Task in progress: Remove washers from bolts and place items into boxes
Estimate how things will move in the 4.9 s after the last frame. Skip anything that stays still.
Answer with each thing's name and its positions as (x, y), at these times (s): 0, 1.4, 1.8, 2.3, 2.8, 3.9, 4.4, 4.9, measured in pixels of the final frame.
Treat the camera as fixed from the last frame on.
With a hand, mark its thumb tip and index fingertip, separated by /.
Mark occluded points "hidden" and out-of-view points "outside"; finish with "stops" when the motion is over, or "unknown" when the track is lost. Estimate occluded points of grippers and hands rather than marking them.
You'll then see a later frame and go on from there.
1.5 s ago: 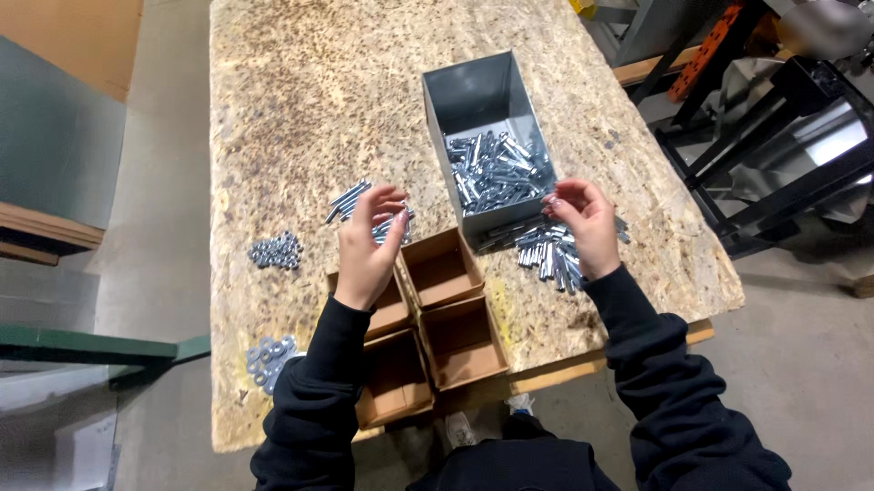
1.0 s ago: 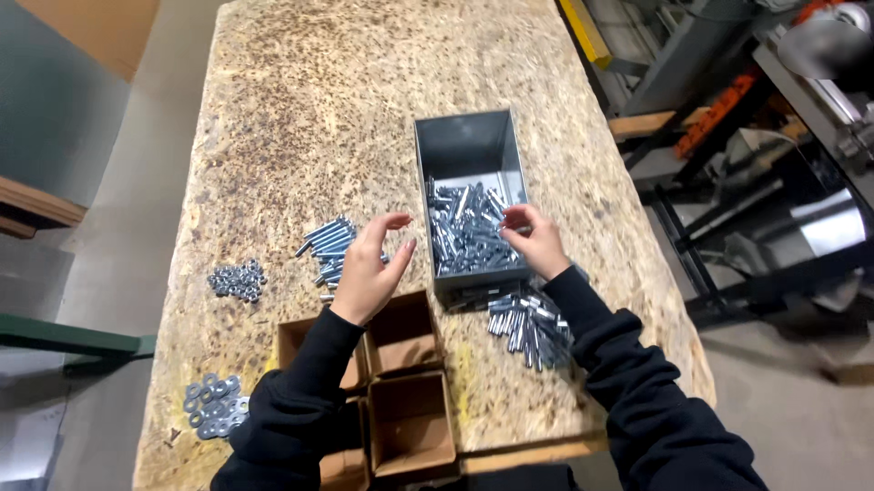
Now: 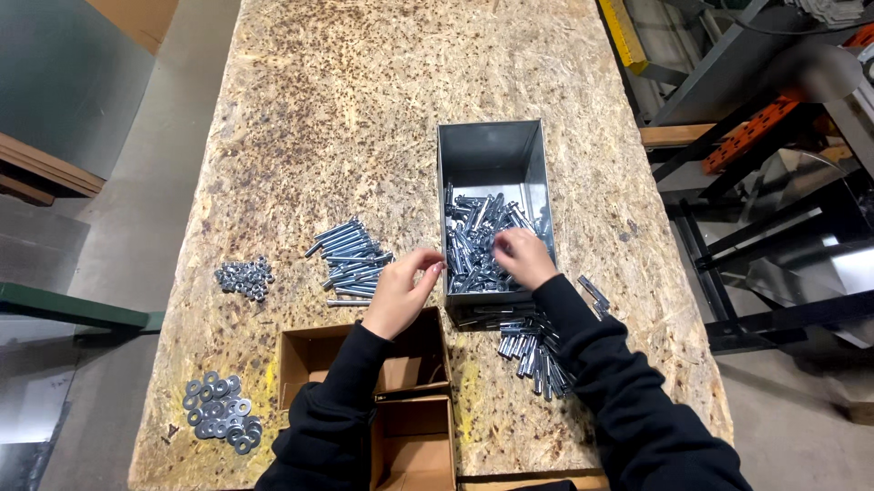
steel anchor bolt: hidden (316, 384) (318, 382) (321, 386) (332, 373) (342, 363) (329, 370) (341, 365)
metal anchor sleeve: hidden (320, 383) (326, 381) hidden hidden hidden hidden (349, 365)
flat steel washer: hidden (307, 382) (309, 380) (318, 386) hidden (339, 361) (325, 370) hidden
small hex nut: hidden (299, 381) (299, 382) (313, 384) hidden (331, 363) hidden hidden
left hand: (441, 267)/(446, 261) (292, 384)/(295, 392) (285, 370)/(301, 376) (298, 366)/(311, 364) (321, 380)/(329, 362) (325, 370)/(330, 357) (312, 382)/(318, 365) (316, 369)/(310, 374)
right hand: (495, 258)/(495, 250) (319, 375)/(324, 401) (328, 378)/(314, 376) (318, 388)/(314, 370) (336, 373)/(328, 362) (347, 359)/(337, 351) (335, 364)/(330, 359) (344, 349)/(340, 362)

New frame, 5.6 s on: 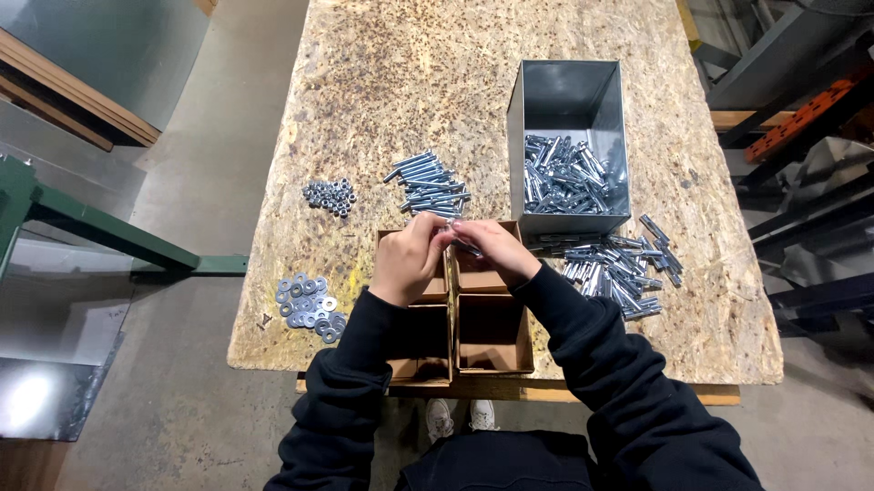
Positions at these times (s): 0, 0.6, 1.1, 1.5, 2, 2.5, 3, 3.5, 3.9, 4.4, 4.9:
steel anchor bolt: (460, 239) (456, 229) (453, 231) (459, 224) (462, 222) (460, 228) (463, 226) (461, 225) (470, 218) (459, 253) (460, 255)
metal anchor sleeve: (466, 245) (456, 238) (446, 231) (448, 225) (452, 221) (449, 230) (452, 226) (455, 225) (464, 218) (451, 261) (454, 261)
flat steel washer: hidden hidden hidden hidden hidden hidden hidden (434, 221) (410, 213) (446, 224) (447, 228)
left hand: (449, 236)/(445, 230) (453, 231)/(442, 225) (434, 208)/(426, 253) (427, 209)/(433, 251) (432, 216)/(433, 219) (426, 217)/(428, 223) (432, 220)/(430, 234) (427, 211)/(425, 210) (404, 206)/(413, 205) (446, 219)/(446, 218) (446, 222)/(438, 220)
right hand: (451, 228)/(447, 240) (456, 228)/(448, 242) (460, 228)/(447, 221) (465, 223)/(450, 216) (471, 215)/(456, 208) (468, 218)/(453, 211) (473, 220)/(456, 213) (473, 221)/(460, 216) (490, 217)/(473, 207) (454, 226)/(451, 230) (454, 230)/(450, 232)

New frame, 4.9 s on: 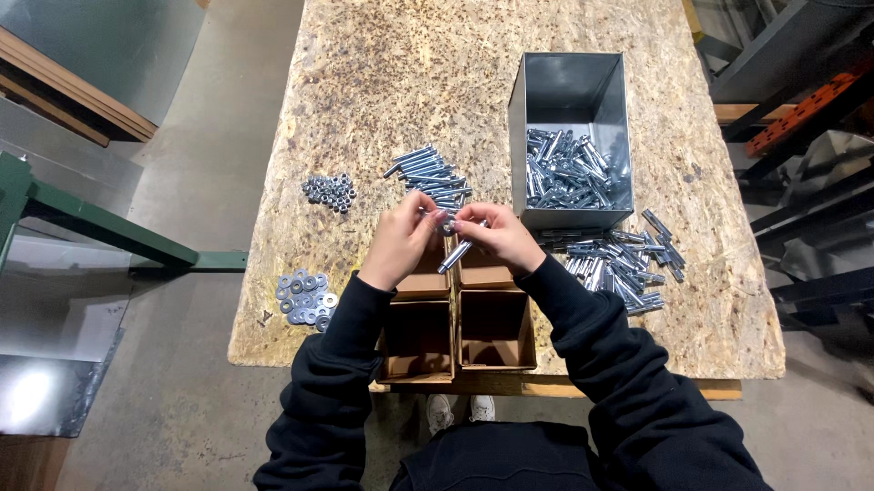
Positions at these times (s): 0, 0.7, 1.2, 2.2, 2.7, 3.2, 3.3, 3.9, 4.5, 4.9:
steel anchor bolt: (462, 248) (470, 243) (481, 243) (456, 278) (471, 253) (476, 249) (476, 253) (507, 256) (518, 254) (509, 239)
metal anchor sleeve: (455, 255) (465, 249) (474, 249) (451, 285) (462, 259) (469, 249) (468, 254) (495, 260) (485, 259) (432, 264)
flat steel washer: (448, 221) (459, 216) (468, 218) (439, 255) (400, 296) (411, 339) (413, 346) (443, 363) stops
left hand: (447, 215)/(439, 213) (456, 218)/(456, 203) (427, 226)/(420, 215) (433, 257)/(435, 245) (397, 299)/(398, 294) (414, 342)/(414, 338) (415, 332)/(417, 328) (496, 272)/(496, 261) (483, 269)/(480, 261) (435, 275)/(436, 267)
right hand: (455, 224)/(451, 226) (467, 218)/(462, 221) (475, 215)/(472, 218) (447, 253)/(445, 254) (463, 237)/(457, 239) (492, 236)/(475, 243) (493, 244)/(479, 248) (515, 249)/(501, 252) (543, 242)/(530, 248) (527, 232)/(520, 227)

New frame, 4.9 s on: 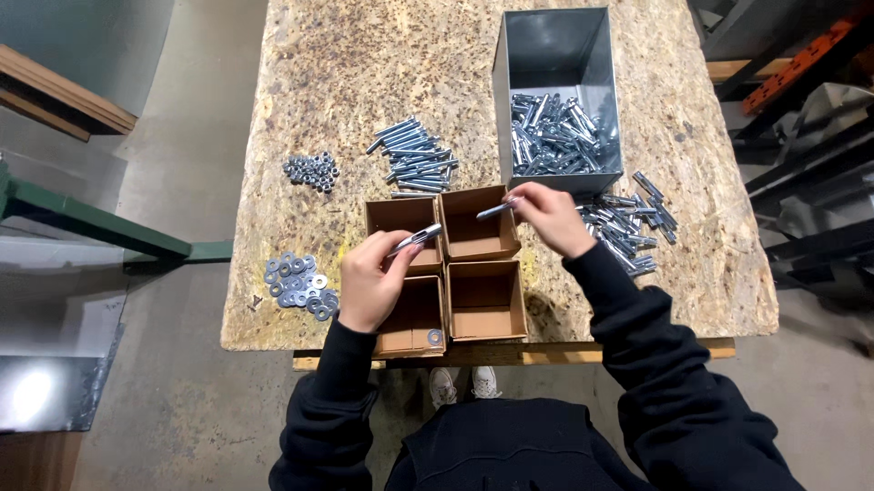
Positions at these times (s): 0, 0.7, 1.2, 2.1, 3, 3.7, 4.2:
steel anchor bolt: (497, 209) (467, 236) hidden hidden (490, 244) stops
metal anchor sleeve: (418, 237) (424, 245) (485, 248) (476, 297) (470, 304) stops
left hand: (418, 247)/(419, 239) (416, 250)/(415, 240) (471, 262)/(464, 244) (404, 231)/(413, 236) (497, 139)/(498, 136) (494, 138)/(492, 126) (497, 127)/(495, 116)
right hand: (513, 199)/(506, 194) (486, 203)/(483, 194) (505, 242)/(496, 230) (484, 276)/(484, 269) (590, 133)/(590, 121) (546, 144)/(549, 136) (551, 118)/(552, 104)

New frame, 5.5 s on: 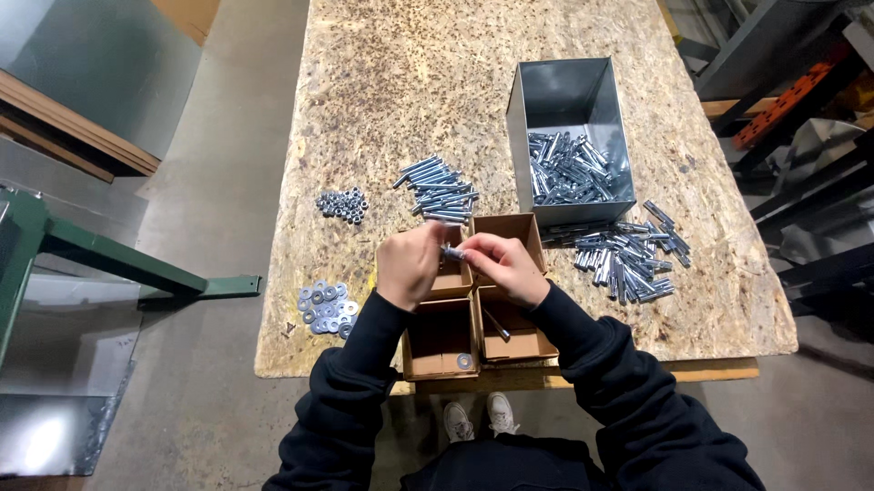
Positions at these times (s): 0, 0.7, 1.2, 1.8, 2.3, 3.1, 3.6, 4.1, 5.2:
steel anchor bolt: (456, 254) (460, 254) (469, 248) (483, 239) (481, 237) (473, 239) (470, 231) (469, 229) (472, 224)
metal anchor sleeve: (459, 255) (463, 255) (472, 249) (487, 240) (487, 238) (479, 239) (475, 233) (473, 230) (475, 224)
flat steel washer: (447, 251) (451, 252) (456, 244) (463, 234) (461, 234) (459, 236) (463, 228) (460, 226) (464, 220)
small hex nut: (442, 250) (447, 251) (451, 243) (456, 234) (453, 233) (449, 235) (452, 224) (452, 222) hidden
left hand: (450, 232)/(445, 246) (445, 249)/(456, 229) (460, 246)/(459, 241) (455, 235)/(459, 222) (455, 228)/(455, 232) (449, 229)/(454, 235) (453, 223)/(452, 231) (451, 211)/(456, 228) (438, 224)/(430, 230)
right hand: (460, 253)/(452, 256) (465, 251)/(457, 258) (470, 247)/(462, 251) (476, 243)/(472, 232) (476, 241)/(471, 232) (474, 241)/(460, 222) (475, 238)/(460, 216) (475, 235)/(460, 214) (481, 230)/(467, 210)

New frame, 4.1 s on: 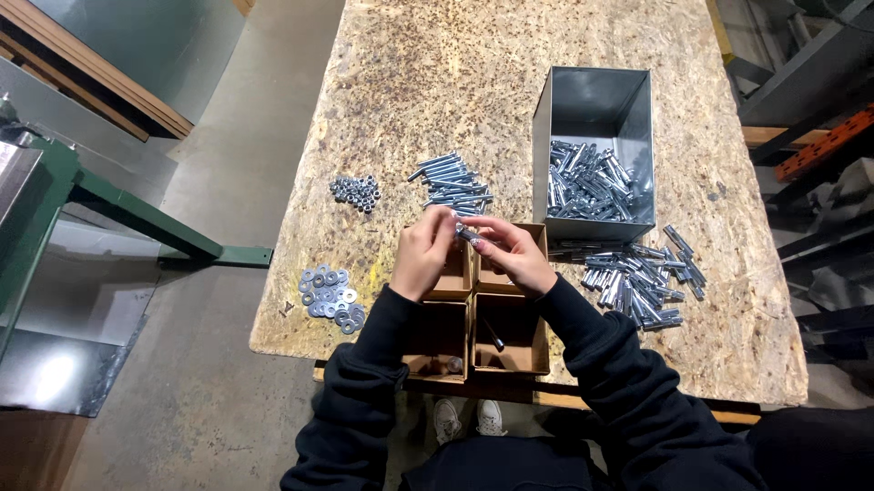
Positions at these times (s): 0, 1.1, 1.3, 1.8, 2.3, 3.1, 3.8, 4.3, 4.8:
steel anchor bolt: (470, 233) (473, 228) (476, 228) (470, 233) (488, 231) (532, 243) (557, 232) (565, 233) (539, 229)
metal anchor sleeve: (472, 236) (476, 230) (478, 229) (473, 235) (487, 229) (521, 238) (527, 221) (506, 320) (513, 314)
flat steel washer: (460, 229) (465, 224) (466, 222) (460, 230) (435, 311) (449, 319) (460, 326) stops
small hex nut: (455, 224) hidden hidden (459, 272) stops
left hand: (452, 214)/(457, 231) (441, 224)/(433, 229) (440, 256)/(432, 258) (465, 236)/(466, 214) (437, 308)/(444, 294) (526, 234)/(530, 222) (522, 217)/(524, 211) (514, 311)/(514, 305) (471, 244)/(475, 242)
right hand: (474, 240)/(463, 217) (482, 236)/(470, 214) (486, 236)/(474, 214) (470, 237)/(459, 215) (489, 237)/(480, 219) (533, 246)/(524, 230) (574, 239)/(568, 230) (570, 236)/(568, 226) (550, 233)/(540, 222)

